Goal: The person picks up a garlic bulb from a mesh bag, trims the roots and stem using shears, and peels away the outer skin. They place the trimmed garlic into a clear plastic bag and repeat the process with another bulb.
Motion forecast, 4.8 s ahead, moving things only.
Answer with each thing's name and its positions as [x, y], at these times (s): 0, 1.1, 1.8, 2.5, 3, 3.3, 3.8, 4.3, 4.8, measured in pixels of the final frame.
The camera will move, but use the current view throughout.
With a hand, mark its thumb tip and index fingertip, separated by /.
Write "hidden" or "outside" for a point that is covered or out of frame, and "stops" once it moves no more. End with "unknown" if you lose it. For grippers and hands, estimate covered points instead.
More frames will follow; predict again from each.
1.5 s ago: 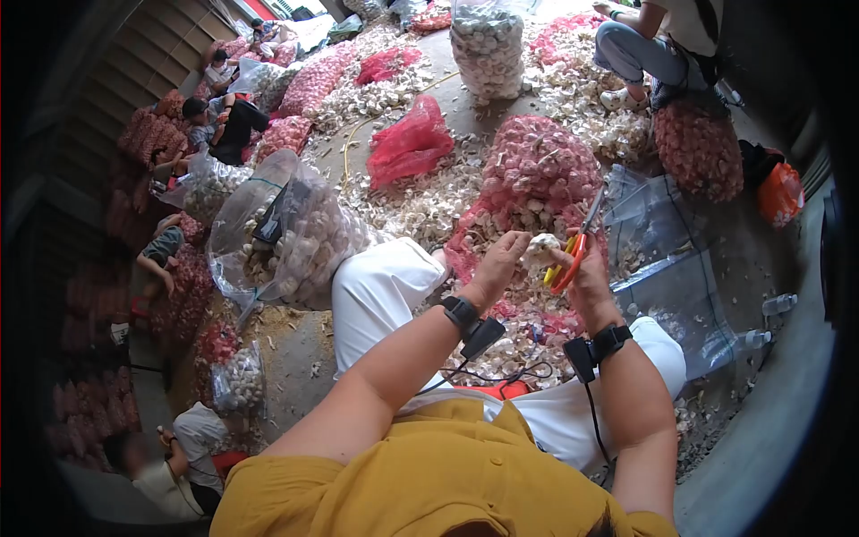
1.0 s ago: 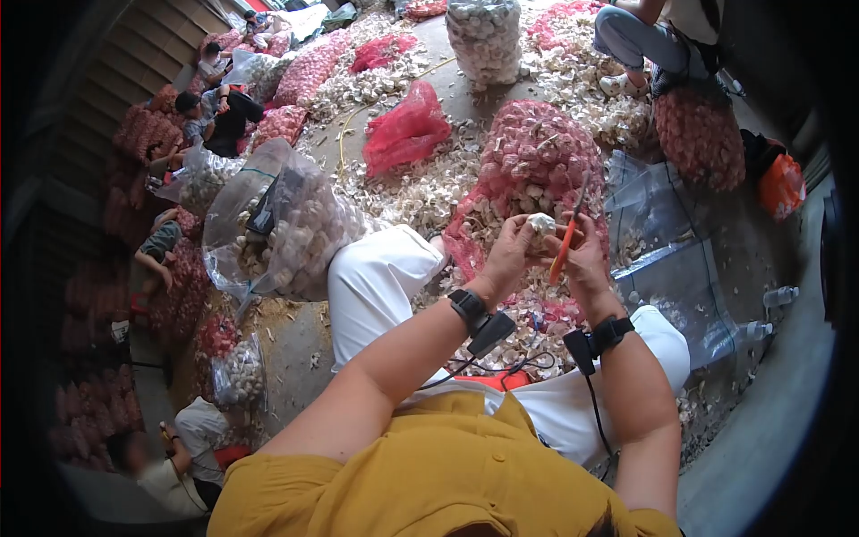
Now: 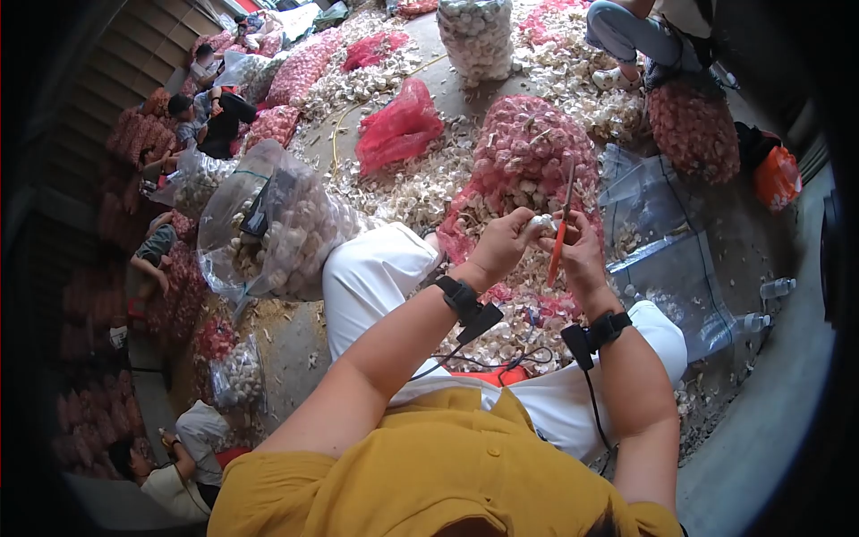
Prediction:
white garlic bulb: [541, 226] [528, 232] [543, 239] [547, 243] [543, 235] [540, 235] [545, 228] [542, 235] [549, 230]
scissors with orange and yellow handles: [562, 224] [548, 246] [568, 232] [564, 238] [564, 235] [566, 230] [579, 228] [570, 233] [581, 230]
left hand: [538, 225]/[534, 227] [534, 237]/[533, 239] [528, 229]/[532, 238] [531, 233]/[527, 232] [532, 228]/[540, 237] [524, 218]/[540, 232] [525, 222]/[534, 235] [536, 241]/[535, 250] [520, 218]/[523, 231]
right hand: [542, 240]/[555, 217] [538, 266]/[542, 239] [548, 249]/[561, 226] [544, 253]/[558, 231] [546, 245]/[561, 226] [548, 239]/[556, 225] [556, 233]/[571, 220] [546, 244]/[565, 225] [562, 235]/[572, 220]

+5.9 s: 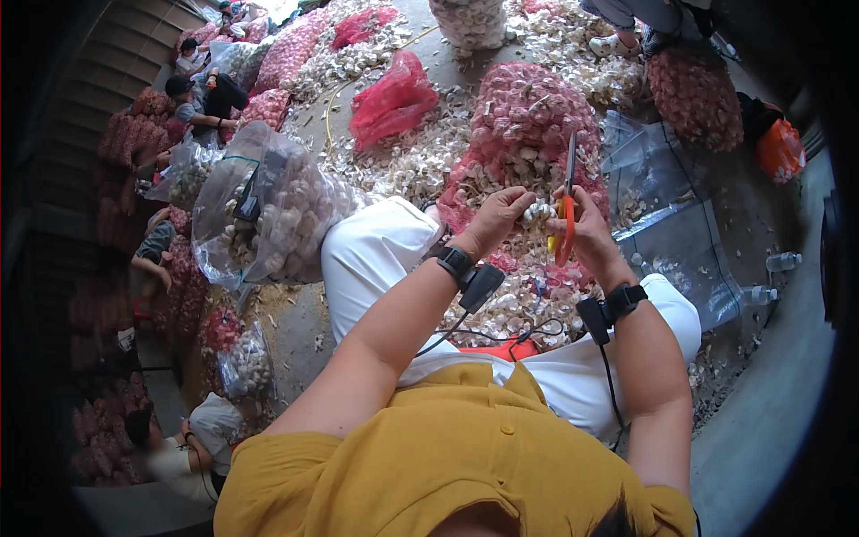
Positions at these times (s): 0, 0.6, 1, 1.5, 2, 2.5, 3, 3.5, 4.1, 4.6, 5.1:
white garlic bulb: [540, 213] [549, 207] [550, 198] [550, 195] [548, 203] [546, 209] [540, 210] [544, 208] [544, 212] [546, 221] [544, 204]
left hand: [531, 191]/[537, 202] [533, 200]/[536, 204] [527, 194]/[530, 198] [532, 201]/[530, 207] [533, 202]/[531, 203] [531, 205]/[530, 206] [518, 193]/[519, 195] [529, 197]/[531, 201] [532, 201]/[531, 202] [536, 216]/[531, 211] [531, 203]/[537, 205]
right hand: [549, 222]/[557, 196] [558, 208]/[567, 193] [563, 202]/[571, 190] [562, 204]/[573, 187] [555, 209]/[568, 191] [552, 214]/[565, 195] [550, 217]/[559, 195] [552, 216]/[562, 192] [549, 223]/[558, 196] [546, 230]/[555, 203] [550, 215]/[562, 196]

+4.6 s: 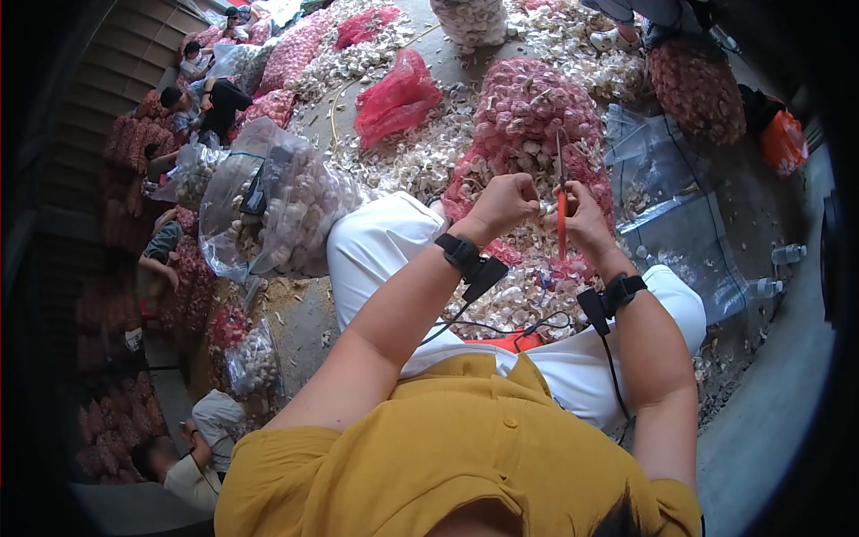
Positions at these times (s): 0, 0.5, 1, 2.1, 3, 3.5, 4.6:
white garlic bulb: [548, 211] [545, 194] [548, 195] [560, 189] [559, 183] [547, 196] [557, 185]
scissors with orange and yellow handles: [561, 196] [573, 192] [574, 190] [585, 189] [585, 190] [573, 189] [584, 188]
left hand: [537, 205]/[532, 201] [532, 192]/[538, 195] [541, 205]/[548, 206] [544, 190]/[542, 196] [522, 186]/[526, 204] [539, 176]/[547, 188] [544, 197]/[547, 198]
right hand: [547, 220]/[556, 193] [551, 204]/[563, 186] [553, 196]/[562, 187] [564, 189]/[576, 181] [577, 178]/[570, 177] [564, 188]/[560, 179] [565, 189]/[575, 176]

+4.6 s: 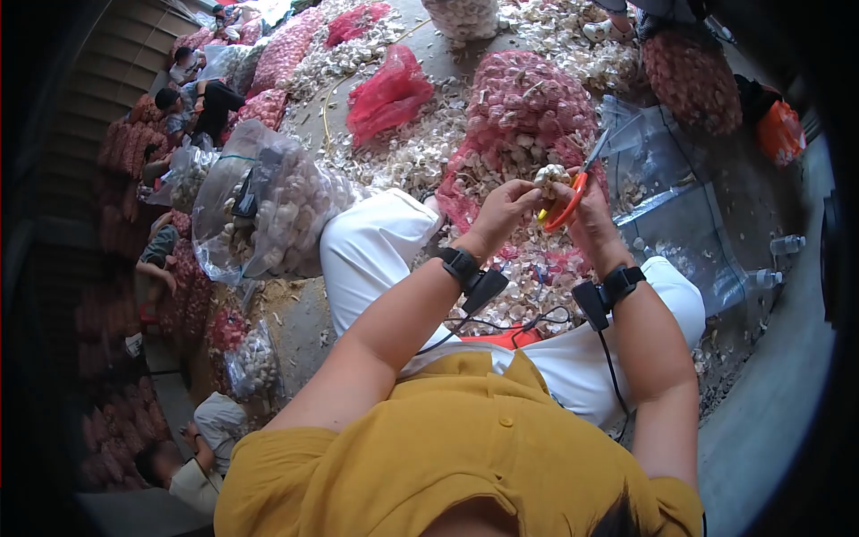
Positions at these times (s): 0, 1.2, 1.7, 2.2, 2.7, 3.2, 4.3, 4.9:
white garlic bulb: [550, 179] [523, 188] [495, 202] [497, 207] [507, 226] [523, 241] stops
scissors with orange and yellow handles: [578, 181] [568, 205] [535, 228] [535, 218] [558, 232] [565, 242] [530, 241] [547, 239]
left hand: [538, 191]/[541, 193] [511, 190]/[523, 179] [487, 215]/[500, 189] [487, 215]/[502, 194] [505, 239]/[509, 208] [523, 256]/[525, 230] [517, 259]/[528, 232] [513, 258]/[530, 235]
right hand: [559, 183]/[569, 169] [549, 202]/[557, 186] [529, 212]/[524, 211] [512, 219]/[534, 205] [532, 239]/[554, 220] [536, 255]/[558, 234] [524, 246]/[533, 227] [533, 251]/[544, 231]

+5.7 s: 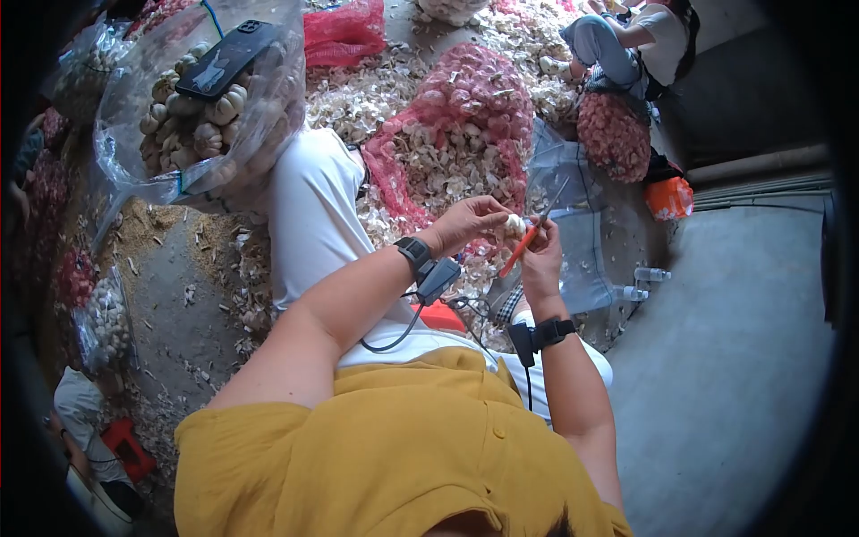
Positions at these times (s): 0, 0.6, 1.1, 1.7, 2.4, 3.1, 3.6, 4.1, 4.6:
white garlic bulb: [514, 226] [515, 226] [507, 224] [491, 208] [483, 203] [483, 208] [492, 219] [500, 231] [499, 227]
scissors with orange and yellow handles: [534, 228] [538, 225] [536, 226] [533, 242] [524, 252] [526, 253] [538, 239] [524, 229] [540, 230]
left hand: [506, 223]/[510, 215] [509, 226]/[513, 221] [509, 226]/[520, 218] [493, 223]/[494, 198] [484, 217]/[483, 192] [483, 220]/[485, 198] [490, 228]/[493, 208] [492, 240]/[502, 222] [497, 234]/[509, 215]
right hand: [510, 238]/[531, 218] [516, 238]/[536, 212] [515, 235]/[533, 211] [519, 246]/[533, 227] [517, 266]/[531, 241] [517, 263]/[531, 243] [521, 246]/[536, 225] [510, 239]/[524, 215] [525, 229]/[538, 214]

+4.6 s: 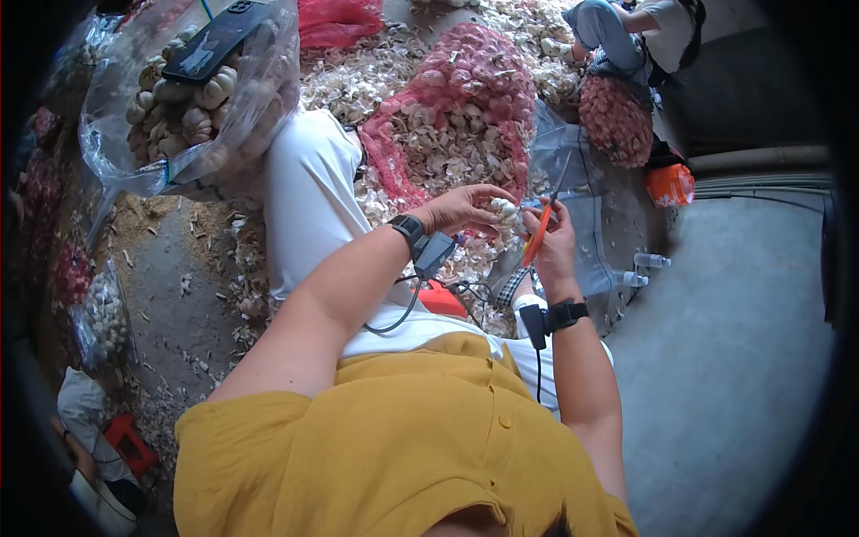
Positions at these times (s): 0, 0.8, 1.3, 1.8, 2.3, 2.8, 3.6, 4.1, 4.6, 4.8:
white garlic bulb: [502, 211] [499, 210] [502, 214] [496, 217] [494, 216] [499, 206] [498, 208] [499, 201] [486, 189] [478, 187]
scissors with orange and yellow handles: [545, 215] [524, 211] [536, 215] [522, 214] [525, 214] [536, 213] [529, 217] [537, 217] [531, 238] [526, 239]
left hand: [500, 219]/[513, 198] [497, 220]/[504, 198] [498, 225]/[508, 205] [492, 231]/[504, 212] [493, 232]/[506, 210] [499, 214]/[506, 197] [500, 214]/[502, 198] [496, 196]/[502, 190] [489, 196]/[488, 173] [487, 196]/[486, 176]
right hand: [529, 214]/[542, 199] [506, 214]/[524, 196] [519, 216]/[529, 204] [507, 219]/[523, 201] [508, 219]/[520, 205] [519, 211]/[530, 203] [514, 219]/[526, 205] [516, 222]/[529, 207] [517, 242]/[530, 226] [519, 247]/[535, 227]

